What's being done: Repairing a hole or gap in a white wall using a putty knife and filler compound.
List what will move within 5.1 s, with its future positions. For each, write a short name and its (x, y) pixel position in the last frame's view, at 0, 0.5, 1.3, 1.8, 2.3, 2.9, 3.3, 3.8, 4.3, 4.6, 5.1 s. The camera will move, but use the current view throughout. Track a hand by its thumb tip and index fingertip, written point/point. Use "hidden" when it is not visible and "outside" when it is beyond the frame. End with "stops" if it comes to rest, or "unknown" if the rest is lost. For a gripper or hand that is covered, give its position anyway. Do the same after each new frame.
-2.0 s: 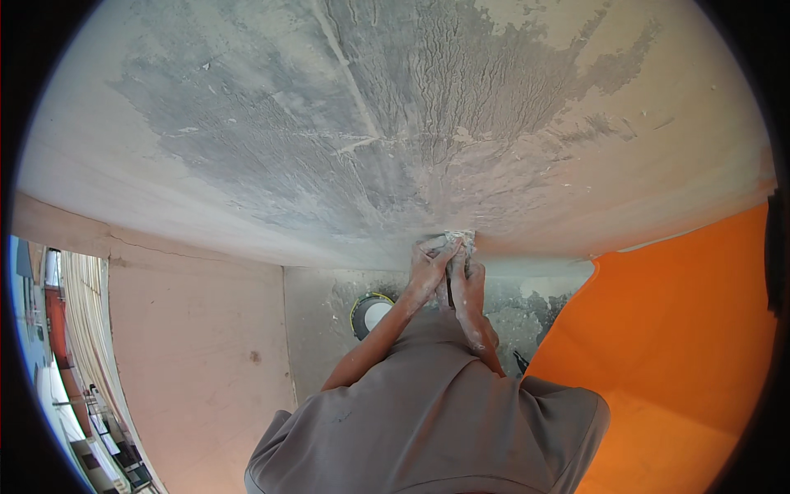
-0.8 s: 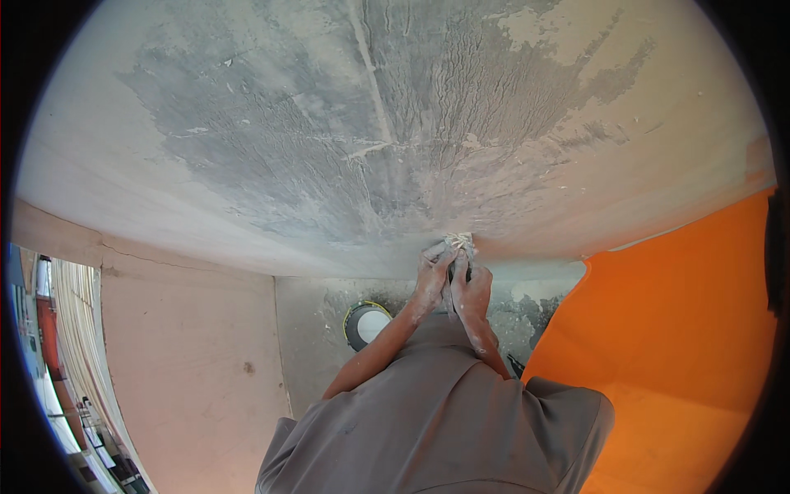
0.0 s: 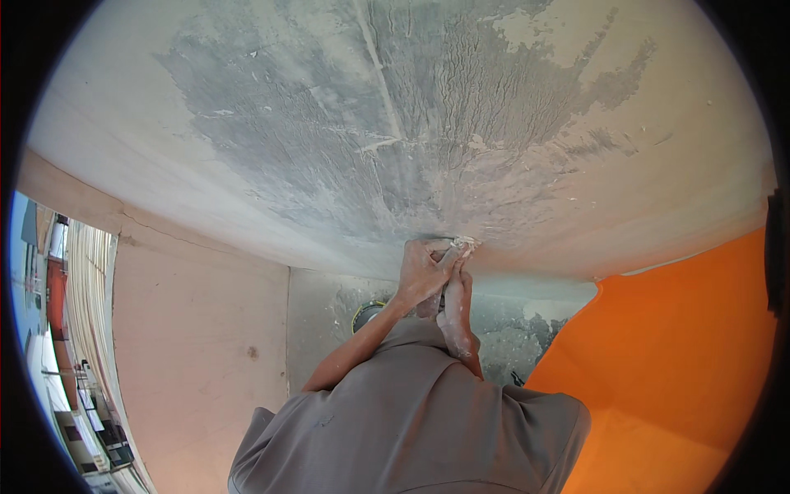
orange-handled putty knife: (460, 253) (471, 254) (481, 244) (485, 245) (487, 289) (479, 396) (457, 379) (380, 389) (462, 356) (478, 351) (447, 334)
plaster-covered metal scraper: (428, 306) (449, 303) (444, 300) (438, 295) (305, 342) (279, 402) (290, 395) (310, 415) (310, 382) (317, 359) (334, 284)
left hand: (462, 247)/(461, 251) (467, 246)/(475, 252) (477, 237)/(478, 247) (484, 240)/(480, 249) (318, 301)/(325, 299) (273, 364)/(281, 362) (285, 357)/(294, 353) (321, 383)/(330, 378) (324, 353)/(332, 348) (332, 324)/(349, 328) (366, 262)/(379, 238)
right hand: (463, 252)/(433, 262) (470, 257)/(458, 275) (483, 238)/(454, 245) (486, 245)/(471, 277) (482, 291)/(487, 294) (470, 394)/(476, 393) (449, 373)/(455, 372) (384, 393)/(384, 402) (456, 355)/(449, 356) (484, 352)/(454, 349) (448, 344)/(441, 333)

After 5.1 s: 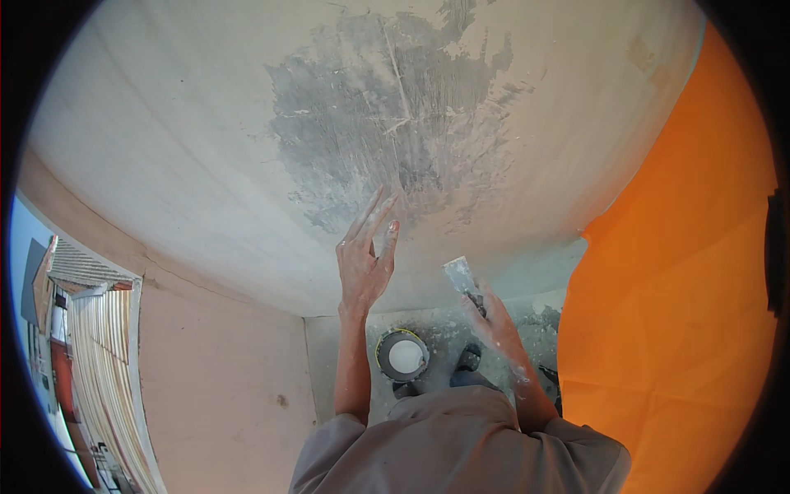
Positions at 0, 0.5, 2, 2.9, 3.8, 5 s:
orange-handled putty knife: (468, 288) (486, 229) (494, 180) (487, 204) (496, 208) (502, 203)
plaster-covered metal scraper: (372, 249) hidden (475, 240) (467, 261) (490, 261) (501, 251)
left hand: (394, 224)/(399, 208) (448, 247)/(459, 257) (490, 174)/(488, 176) (484, 200)/(478, 200) (490, 204)/(493, 209) (498, 200)/(501, 204)
right hand: (471, 294)/(463, 291) (490, 236)/(477, 248) (498, 180)/(475, 188) (490, 209)/(471, 215) (499, 206)/(480, 222) (503, 203)/(488, 219)

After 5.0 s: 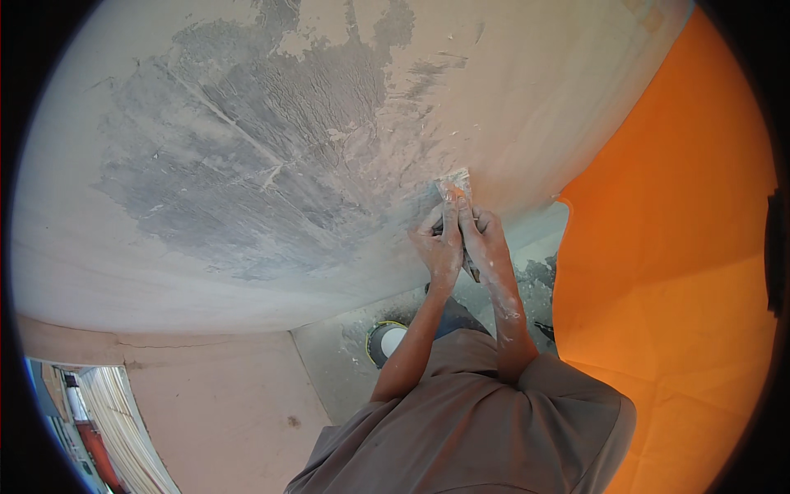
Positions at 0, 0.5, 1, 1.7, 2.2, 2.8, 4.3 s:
orange-handled putty knife: (458, 201) (450, 195) (466, 192) (483, 187) (481, 142) (471, 208) (480, 202)
plaster-covered metal scraper: (467, 262) (436, 278) (474, 258) (494, 241) (471, 238) (450, 285) (485, 267)
left hand: (451, 200)/(457, 203) (443, 193)/(439, 193) (462, 189)/(466, 191) (472, 181)/(485, 183) (471, 146)/(479, 151) (464, 209)/(469, 213) (483, 196)/(489, 194)
right hand: (459, 202)/(445, 222) (457, 195)/(434, 205) (473, 189)/(452, 209) (486, 182)/(474, 206) (488, 144)/(470, 178) (479, 228)/(463, 250) (488, 216)/(472, 233)

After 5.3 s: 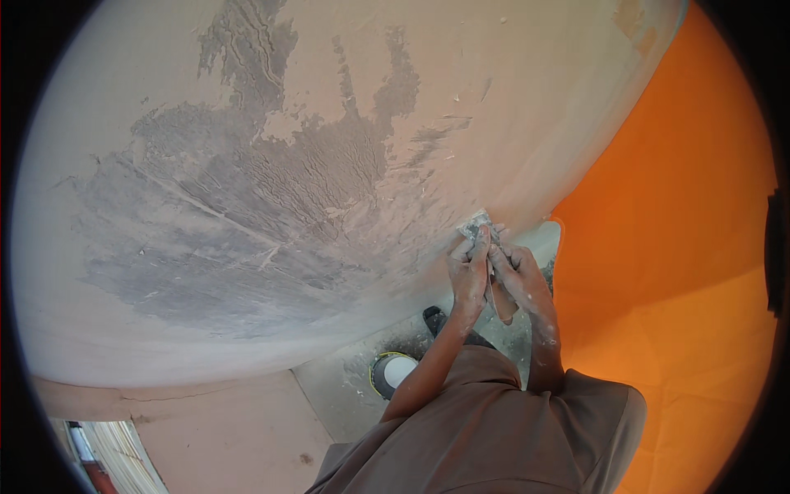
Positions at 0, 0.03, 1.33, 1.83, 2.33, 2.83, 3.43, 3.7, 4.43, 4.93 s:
plaster-covered metal scraper: (501, 299) (500, 299) (481, 297) (467, 308) (454, 309) (463, 315) (488, 294) (506, 293) (478, 304) (482, 300)
left hand: (480, 230)/(493, 230) (481, 231)/(493, 231) (480, 226)/(489, 229) (475, 227)/(479, 225) (471, 222)/(471, 231) (477, 224)/(477, 238) (484, 220)/(491, 219) (489, 220)/(498, 218) (482, 218)/(486, 227) (480, 213)/(488, 219)
right hand: (490, 249)/(487, 266) (489, 249)/(485, 267) (482, 244)/(475, 264) (480, 247)/(469, 268) (468, 250)/(467, 270) (478, 248)/(478, 274) (488, 239)/(481, 264) (493, 245)/(484, 265) (481, 246)/(465, 257) (487, 236)/(473, 252)

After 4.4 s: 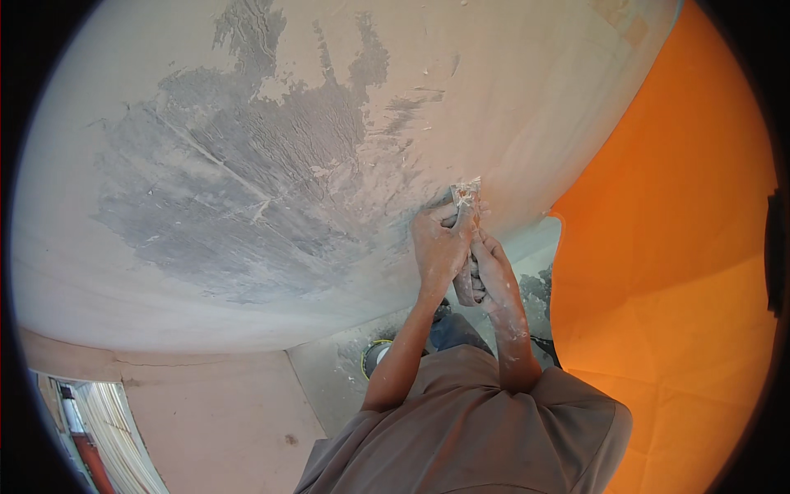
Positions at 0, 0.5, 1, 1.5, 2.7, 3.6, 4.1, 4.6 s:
orange-handled putty knife: (470, 210) (470, 208) (482, 209) (492, 203) (476, 199) (496, 199) (483, 197) (495, 198)
plaster-covered metal scraper: (463, 284) (468, 281) (489, 268) (504, 261) (475, 275) (512, 257) (478, 274) (505, 260)
left hand: (472, 199)/(477, 210) (471, 195)/(480, 203) (478, 191)/(490, 192) (486, 190)/(500, 188) (478, 190)/(486, 191) (488, 186)/(503, 180) (483, 185)/(490, 188) (486, 177)/(496, 172)
right hand: (471, 229)/(455, 239) (478, 219)/(463, 234) (484, 217)/(481, 248) (495, 212)/(497, 235) (480, 217)/(468, 235) (500, 207)/(500, 240) (488, 211)/(479, 236) (496, 205)/(498, 234)

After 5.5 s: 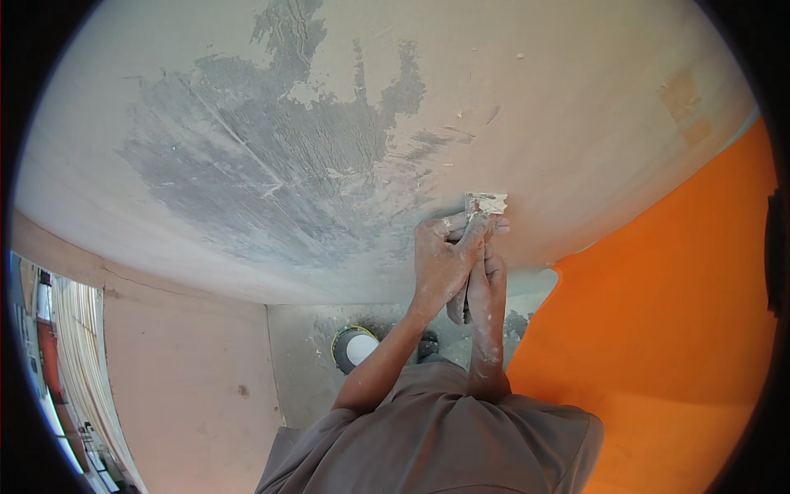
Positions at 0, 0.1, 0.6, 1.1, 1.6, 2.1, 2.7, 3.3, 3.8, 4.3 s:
orange-handled putty knife: (486, 222) (486, 217) (471, 295) (475, 261) (456, 254) (455, 252) (457, 250) (470, 255) (464, 251) (462, 248)
plaster-covered metal scraper: (458, 303) (457, 299) (357, 357) (332, 346) (408, 327) (427, 310) (431, 313) (450, 310) (441, 309) (435, 310)
left hand: (487, 215)/(495, 216) (483, 212)/(492, 212) (379, 301)/(380, 299) (346, 288)/(358, 288) (453, 255)/(451, 250) (458, 245)/(456, 253) (458, 244)/(458, 253) (464, 248)/(471, 250) (465, 243)/(464, 259) (463, 239)/(462, 255)
right hand: (481, 237)/(457, 259) (477, 234)/(452, 256) (475, 302)/(478, 302) (478, 259)/(465, 274) (461, 249)/(437, 256) (457, 252)/(434, 257) (458, 252)/(436, 261) (465, 254)/(457, 263) (462, 253)/(445, 267) (460, 248)/(442, 264)

